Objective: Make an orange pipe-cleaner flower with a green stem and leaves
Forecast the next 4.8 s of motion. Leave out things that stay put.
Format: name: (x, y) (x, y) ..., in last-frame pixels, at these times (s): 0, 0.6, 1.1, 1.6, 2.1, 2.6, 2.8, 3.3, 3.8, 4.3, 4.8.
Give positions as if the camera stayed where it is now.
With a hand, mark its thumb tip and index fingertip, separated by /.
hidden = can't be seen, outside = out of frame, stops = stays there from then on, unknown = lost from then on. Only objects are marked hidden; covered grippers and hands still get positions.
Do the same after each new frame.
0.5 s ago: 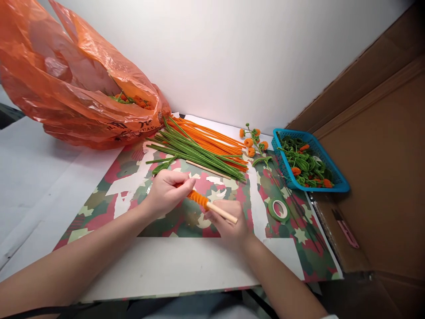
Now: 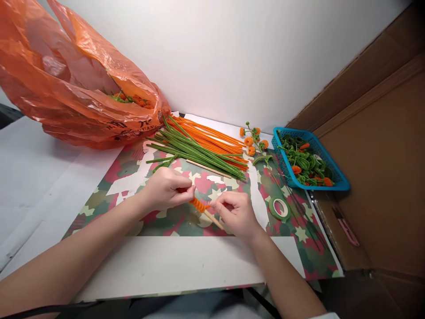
orange pipe cleaner: (199, 206) (203, 188) (195, 202) (200, 195) (202, 186) (195, 205) (197, 203) (203, 188) (202, 185) (197, 200) (199, 193)
wooden dowel: (207, 213) (212, 191) (204, 211) (206, 198) (208, 187) (204, 213) (203, 209) (209, 190) (207, 186) (203, 205) (202, 195)
left hand: (191, 187)/(173, 194) (191, 175)/(178, 189) (193, 182)/(175, 198) (187, 177)/(172, 191) (186, 171)/(174, 189) (192, 183)/(175, 198) (189, 181)/(170, 194) (185, 172)/(175, 190) (188, 169)/(174, 189) (186, 177)/(171, 196) (185, 174)/(172, 190)
right hand: (211, 200)/(214, 214) (212, 202)/(208, 209) (208, 207)/(205, 217) (216, 198)/(215, 208) (210, 205)/(206, 211) (203, 210)/(207, 216) (208, 203)/(214, 210) (215, 199)/(210, 205) (212, 200)/(207, 206) (209, 204)/(214, 209) (211, 200)/(209, 204)

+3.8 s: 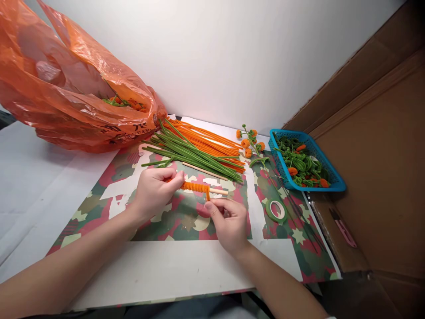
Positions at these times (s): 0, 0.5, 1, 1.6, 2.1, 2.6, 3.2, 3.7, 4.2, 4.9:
orange pipe cleaner: (197, 188) (192, 204) (194, 197) (194, 207) (194, 208) (194, 199) (198, 204) (195, 207) (199, 198) (200, 198)
wooden dowel: (203, 189) (198, 208) (197, 199) (196, 209) (197, 210) (197, 201) (200, 205) (196, 208) (199, 198) (200, 198)
left hand: (183, 172)/(169, 192) (181, 181)/(165, 199) (180, 178)/(167, 194) (182, 184)/(166, 200) (183, 185)/(166, 201) (177, 177)/(161, 197) (181, 188)/(166, 203) (183, 188)/(167, 204) (183, 179)/(168, 199) (188, 181)/(175, 198)
right hand: (207, 204)/(202, 210) (203, 207)/(209, 212) (207, 203)/(204, 207) (205, 212)/(210, 216) (203, 215)/(205, 214) (193, 234)/(192, 220) (205, 199)/(215, 230) (202, 207)/(206, 225) (206, 204)/(211, 219) (207, 203)/(216, 216)

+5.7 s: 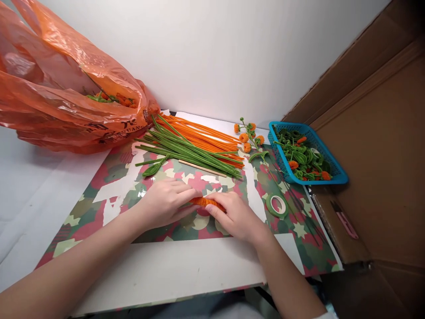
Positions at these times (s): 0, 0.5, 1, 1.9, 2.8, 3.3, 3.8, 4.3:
orange pipe cleaner: (205, 202) (200, 202) (201, 194) (206, 204) (207, 203) (205, 203) (204, 204) (206, 199)
left hand: (199, 202)/(197, 199) (201, 204)/(198, 202) (186, 190)/(188, 190) (200, 201)/(195, 208) (203, 203)/(195, 210) (201, 203)/(191, 212) (200, 203)/(190, 212) (200, 198)/(196, 201)
right hand: (208, 205)/(205, 211) (208, 202)/(206, 214) (215, 196)/(216, 209) (208, 206)/(206, 212) (206, 207)/(209, 217) (205, 205)/(206, 214) (204, 205)/(206, 213) (211, 200)/(209, 212)

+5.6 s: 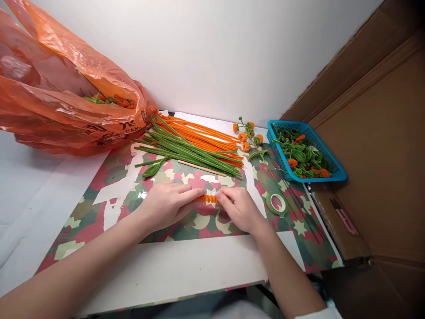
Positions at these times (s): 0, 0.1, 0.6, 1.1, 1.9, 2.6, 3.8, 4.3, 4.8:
left hand: (199, 198)/(200, 196) (198, 197)/(199, 196) (199, 201)/(200, 201) (200, 203)/(198, 207) (203, 203)/(198, 211) (203, 204)/(192, 215) stops
right hand: (215, 194)/(219, 209) (216, 192)/(227, 210) stops

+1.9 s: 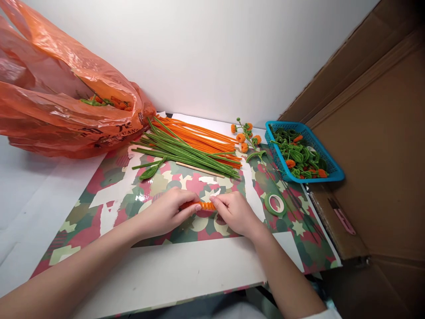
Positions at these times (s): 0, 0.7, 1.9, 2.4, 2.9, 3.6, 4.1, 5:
orange pipe cleaner: (207, 206) (206, 207) (202, 206) (204, 206) (204, 206) (204, 207) (206, 205) (209, 186)
left hand: (201, 204)/(196, 213) (201, 206)/(190, 217) (198, 207)/(191, 218) (199, 207)/(189, 219) (195, 207)/(188, 217) (200, 209)/(189, 218) (201, 205)/(190, 217) (183, 183)/(186, 180)
right hand: (211, 197)/(224, 215) (211, 199)/(224, 214) (210, 198)/(225, 213) (210, 198)/(224, 212) (210, 198)/(224, 213) (210, 199)/(224, 213) (211, 198)/(224, 211) (228, 179)/(236, 197)

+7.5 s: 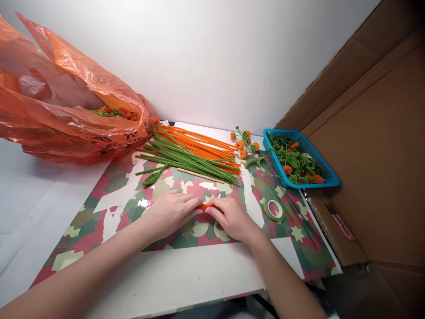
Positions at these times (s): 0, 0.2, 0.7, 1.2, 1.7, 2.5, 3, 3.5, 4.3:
orange pipe cleaner: (205, 207) (206, 209) (210, 209) (206, 208) (206, 209) (206, 212) (204, 211) (199, 209) (197, 201)
left hand: (201, 207)/(196, 211) (200, 207)/(191, 217) (200, 208)/(190, 216) (200, 208)/(195, 216) (198, 208)/(193, 215) (199, 211)/(193, 220) (200, 209)/(196, 220) (201, 209)/(186, 224) (199, 201)/(204, 198)
right hand: (207, 208)/(211, 218) (206, 210)/(207, 217) (203, 211)/(204, 217) (207, 210)/(206, 218) (205, 210)/(202, 212) (204, 215)/(208, 226) (203, 213)/(208, 220) (200, 214)/(204, 220) (204, 209)/(203, 222)

